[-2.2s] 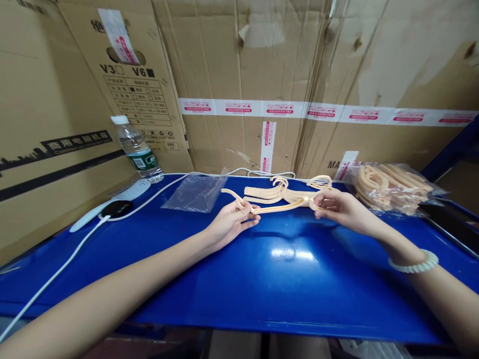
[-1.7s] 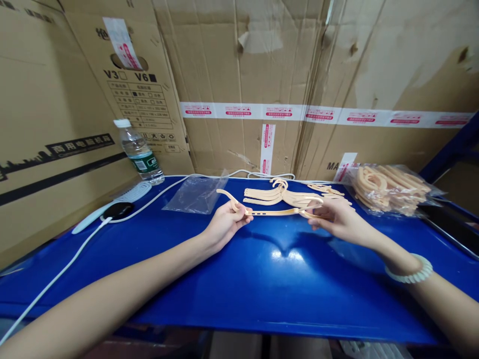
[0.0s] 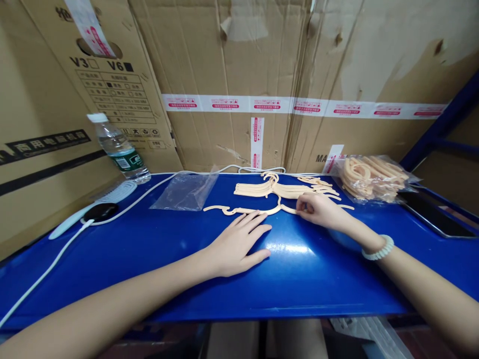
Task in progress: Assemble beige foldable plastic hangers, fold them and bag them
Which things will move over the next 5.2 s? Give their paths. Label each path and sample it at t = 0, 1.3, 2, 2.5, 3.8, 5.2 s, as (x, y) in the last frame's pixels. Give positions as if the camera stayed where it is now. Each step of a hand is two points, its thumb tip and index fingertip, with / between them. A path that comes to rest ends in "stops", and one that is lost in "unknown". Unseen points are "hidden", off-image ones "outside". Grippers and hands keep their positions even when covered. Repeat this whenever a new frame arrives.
left hand: (271, 253)/(275, 229) (267, 252)/(275, 231) (267, 250)/(269, 227) (265, 249)/(261, 221) (265, 250)/(270, 238) (264, 251)/(271, 240)
right hand: (301, 212)/(299, 213) (331, 210)/(333, 209) (330, 208)/(331, 206) (331, 208)/(332, 207) (334, 190)/(320, 181) (332, 170)/(327, 171)

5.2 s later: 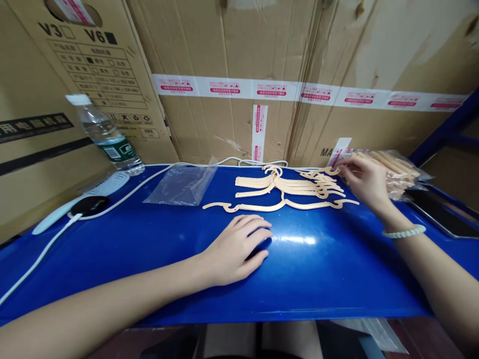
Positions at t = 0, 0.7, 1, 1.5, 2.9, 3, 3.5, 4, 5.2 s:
beige plastic hanger body: (275, 186) (275, 186) (275, 186) (276, 181) (292, 186) (292, 185) (288, 189) (290, 166) (287, 207)
beige hanger end piece: (329, 171) (250, 200) (240, 201) (226, 196) (223, 191) (223, 191) (217, 190) (214, 191) (219, 209)
left hand: (267, 251)/(275, 239) (264, 214)/(260, 217) (258, 209)/(251, 212) (249, 202)/(242, 202) (242, 198)/(233, 203) (241, 198)/(232, 202) (239, 199)/(229, 202) (239, 195)/(235, 192) (270, 256)/(277, 235)
right hand: (341, 165)/(335, 166) (277, 228)/(262, 220) (301, 194)/(294, 190) (306, 191)/(309, 192) (315, 195)/(320, 193) (315, 195)/(320, 192) (314, 197)/(320, 196) (316, 195)/(319, 190) (322, 219)/(323, 215)

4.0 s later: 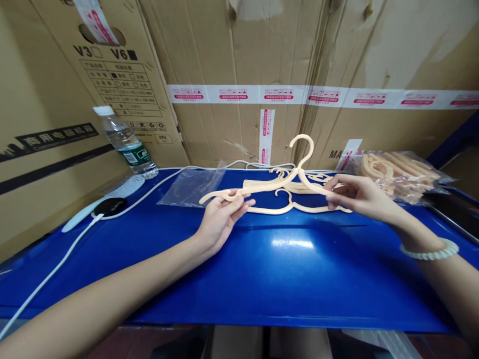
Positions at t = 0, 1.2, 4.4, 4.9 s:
beige plastic hanger body: (298, 170) (295, 211) stops
beige hanger end piece: (222, 194) (231, 212) stops
left hand: (247, 198)/(243, 195) (278, 260)/(285, 239) unknown
right hand: (325, 198)/(328, 194) (332, 223)/(333, 220) (330, 181)/(324, 178) (327, 177)/(328, 173)

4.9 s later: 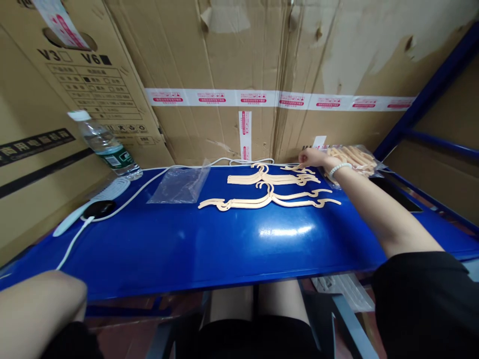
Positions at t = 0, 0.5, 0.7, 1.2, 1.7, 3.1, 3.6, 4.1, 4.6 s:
beige plastic hanger body: (263, 179) (263, 179) (263, 179) (263, 179) (263, 177) (279, 181) (274, 189) (271, 175) (277, 171)
beige hanger end piece: (297, 167) (294, 164) (281, 168) (249, 200) (222, 185) (218, 185) (211, 187) (207, 189) (215, 198)
right hand: (300, 168)/(301, 165) (296, 164)/(300, 162) (282, 167)/(287, 167) (254, 199)/(259, 195) (285, 181)/(284, 182) (298, 185)/(297, 184) (296, 190)/(294, 187) (294, 189)/(292, 187) (301, 188)/(304, 187)

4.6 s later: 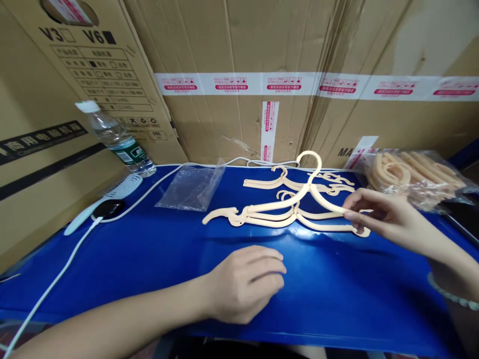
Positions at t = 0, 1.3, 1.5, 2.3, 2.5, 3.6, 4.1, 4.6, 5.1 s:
beige plastic hanger body: (309, 186) (299, 221) stops
left hand: (275, 286)/(285, 287) (276, 284)/(288, 253) (275, 279)/(288, 252) (273, 271)/(284, 251) (272, 269)/(283, 250) (272, 268)/(281, 256) (270, 263)/(279, 257) (268, 262)/(278, 259) (268, 263)/(278, 260)
right hand: (346, 217)/(347, 213) (337, 227)/(339, 228) (337, 226)/(338, 227) (378, 233)/(378, 231) (377, 233)/(377, 230) (360, 236)/(376, 244) (352, 237)/(376, 244) (348, 194)/(343, 190) (345, 176)/(337, 174)

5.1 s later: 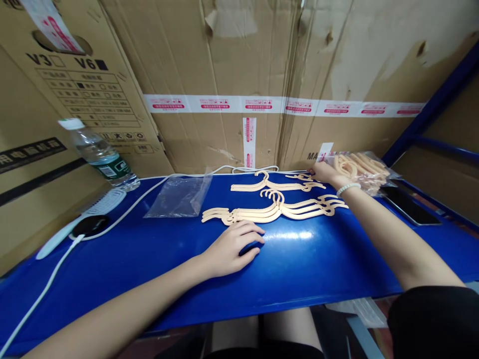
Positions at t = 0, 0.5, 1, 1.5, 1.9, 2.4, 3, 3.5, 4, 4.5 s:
beige plastic hanger body: (266, 183) (266, 183) (266, 183) (266, 183) (265, 183) (277, 168) (295, 186) (291, 193) (282, 199) (280, 184)
beige hanger end piece: (305, 175) (301, 175) (286, 182) (248, 210) (236, 208) (222, 202) (219, 196) (221, 198) (213, 201) (210, 203)
left hand: (258, 248)/(266, 245) (258, 247)/(266, 245) (262, 239)/(266, 227) (260, 220)/(253, 228) (248, 212)/(242, 218) (245, 206)/(236, 208) (239, 202)/(235, 205) (239, 205)/(231, 209) (233, 211)/(221, 209) (234, 202)/(223, 206)
right hand: (314, 174)/(308, 173) (307, 172)/(304, 173) (287, 191)/(285, 193) (273, 206)/(271, 200) (294, 186)/(292, 186) (306, 185)/(308, 181) (318, 196)/(317, 193) (313, 199)/(314, 197) (309, 210)/(312, 208) (310, 204)/(312, 202)

